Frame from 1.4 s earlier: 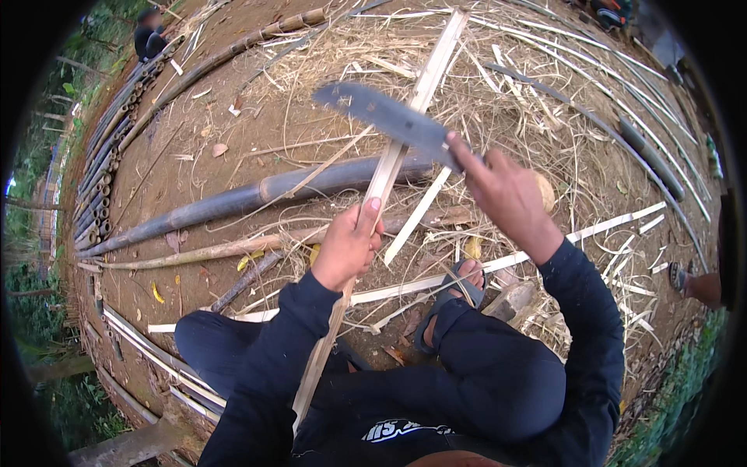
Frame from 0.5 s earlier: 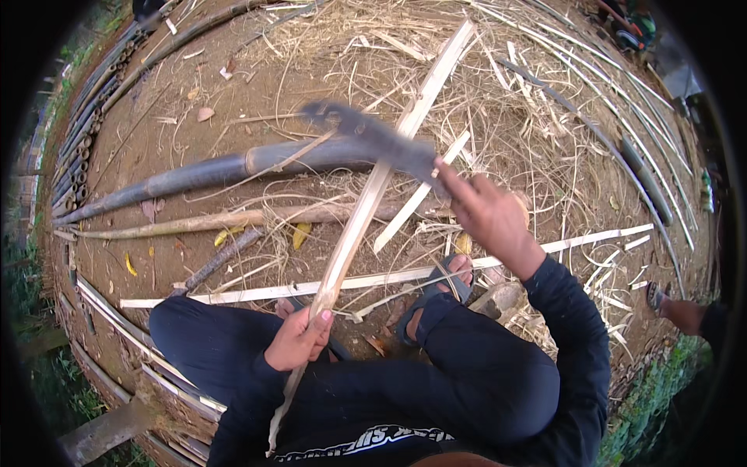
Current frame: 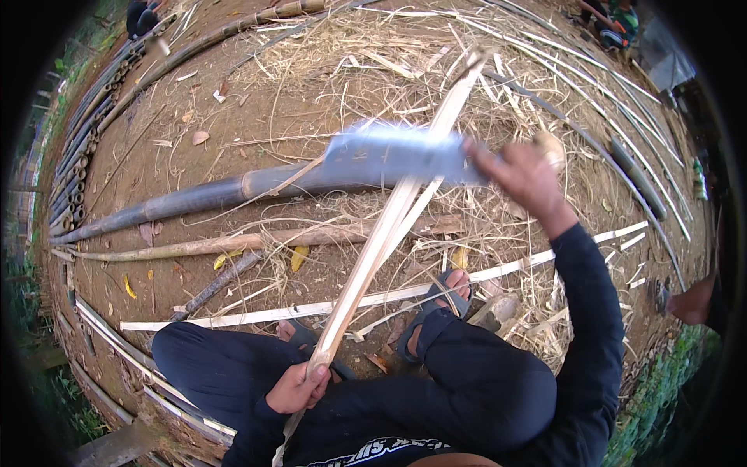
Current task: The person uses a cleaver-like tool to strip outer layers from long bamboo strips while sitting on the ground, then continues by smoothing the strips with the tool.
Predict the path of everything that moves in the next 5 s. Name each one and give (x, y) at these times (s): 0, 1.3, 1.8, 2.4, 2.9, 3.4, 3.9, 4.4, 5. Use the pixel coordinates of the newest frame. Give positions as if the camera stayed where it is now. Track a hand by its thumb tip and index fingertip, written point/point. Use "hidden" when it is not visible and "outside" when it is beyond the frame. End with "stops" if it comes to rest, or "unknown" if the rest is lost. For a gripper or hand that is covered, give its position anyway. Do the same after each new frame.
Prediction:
broad-bladed cleaver with wooden handle: (430, 159) (410, 172) (478, 66) (453, 61) (511, 64) (335, 240) (429, 64) (339, 199) (351, 137)
long split bamboo strip: (383, 233) (356, 208) (368, 214) (346, 221) (334, 202) (330, 198) (331, 228) (307, 225) (319, 240)
left hand: (325, 363)/(322, 384) (297, 374)/(299, 397) (303, 380)/(302, 403) (294, 380)/(293, 401) (291, 390)/(291, 409) (279, 382)/(299, 396) (283, 386)/(299, 405) (275, 372)/(294, 388) (285, 367)/(295, 403)
right hand: (499, 151)/(486, 127) (483, 197)/(479, 170) (498, 116)/(492, 88) (484, 106)/(478, 81) (509, 114)/(518, 100) (415, 217)/(387, 202) (473, 110)/(468, 85) (409, 214)/(392, 191) (419, 150)/(402, 122)

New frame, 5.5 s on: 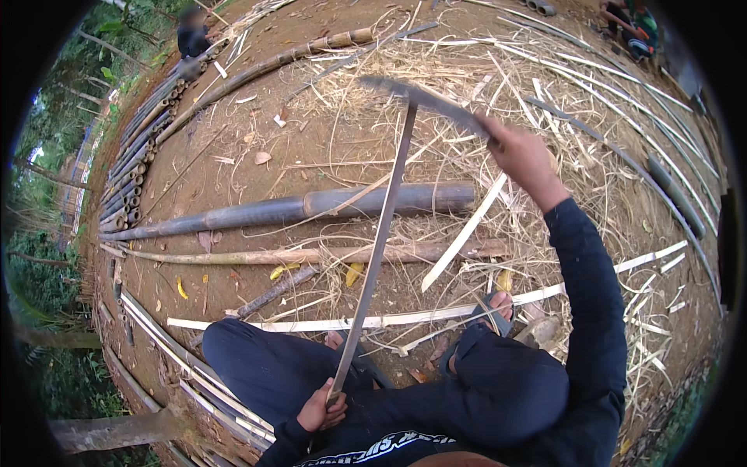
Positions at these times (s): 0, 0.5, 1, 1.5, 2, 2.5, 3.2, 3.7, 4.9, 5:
broad-bladed cleaver with wooden handle: (447, 109) (478, 176) (497, 224) (494, 222) (494, 224) (494, 219) (490, 227) (512, 188) (426, 200) (399, 253)
long split bamboo strip: (376, 257) (374, 263) (402, 236) (404, 252) (379, 320) (385, 313) (386, 249) (396, 217) (403, 225) (398, 217)
left hand: (327, 376)/(329, 411) (339, 377)/(332, 398) (340, 354)/(348, 360) (341, 360)/(343, 359) (275, 352)/(281, 352) (355, 388)/(341, 366) (368, 282)/(370, 271) (354, 349)/(357, 365) (368, 323)/(366, 343) (368, 324)/(367, 344)
right hand: (490, 136)/(478, 116) (485, 213)/(490, 202) (492, 250)/(501, 241) (491, 247)/(501, 236) (489, 247)/(500, 241) (491, 245)/(500, 237) (484, 247)/(495, 239) (504, 234)/(513, 207) (485, 232)/(459, 207) (477, 253)/(443, 239)

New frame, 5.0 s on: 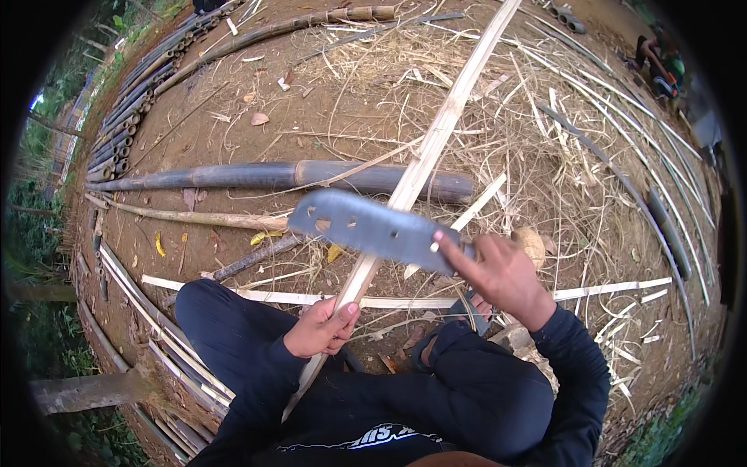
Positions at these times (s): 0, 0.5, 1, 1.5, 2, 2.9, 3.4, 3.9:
broad-bladed cleaver with wooden handle: (399, 236) (461, 170) (405, 233) (464, 154) (436, 222) (521, 126) (620, 170) (527, 273)
long split bamboo strip: (403, 198) (416, 206) (421, 199) (419, 210) (413, 236) (388, 244) (401, 276) (394, 184)
left hand: (355, 304)/(351, 325) (354, 322)/(349, 338) (353, 330)/(346, 346) (353, 335)/(345, 349) (334, 361)/(329, 374) (264, 412)/(266, 426) (249, 421)/(250, 431) (292, 373)/(290, 386)
right hand: (478, 250)/(448, 230) (502, 212)/(482, 188) (484, 219)/(466, 195) (505, 202)/(494, 175) (509, 203)/(495, 185) (548, 157)/(546, 148) (603, 178)/(609, 181) (513, 285)/(528, 278)

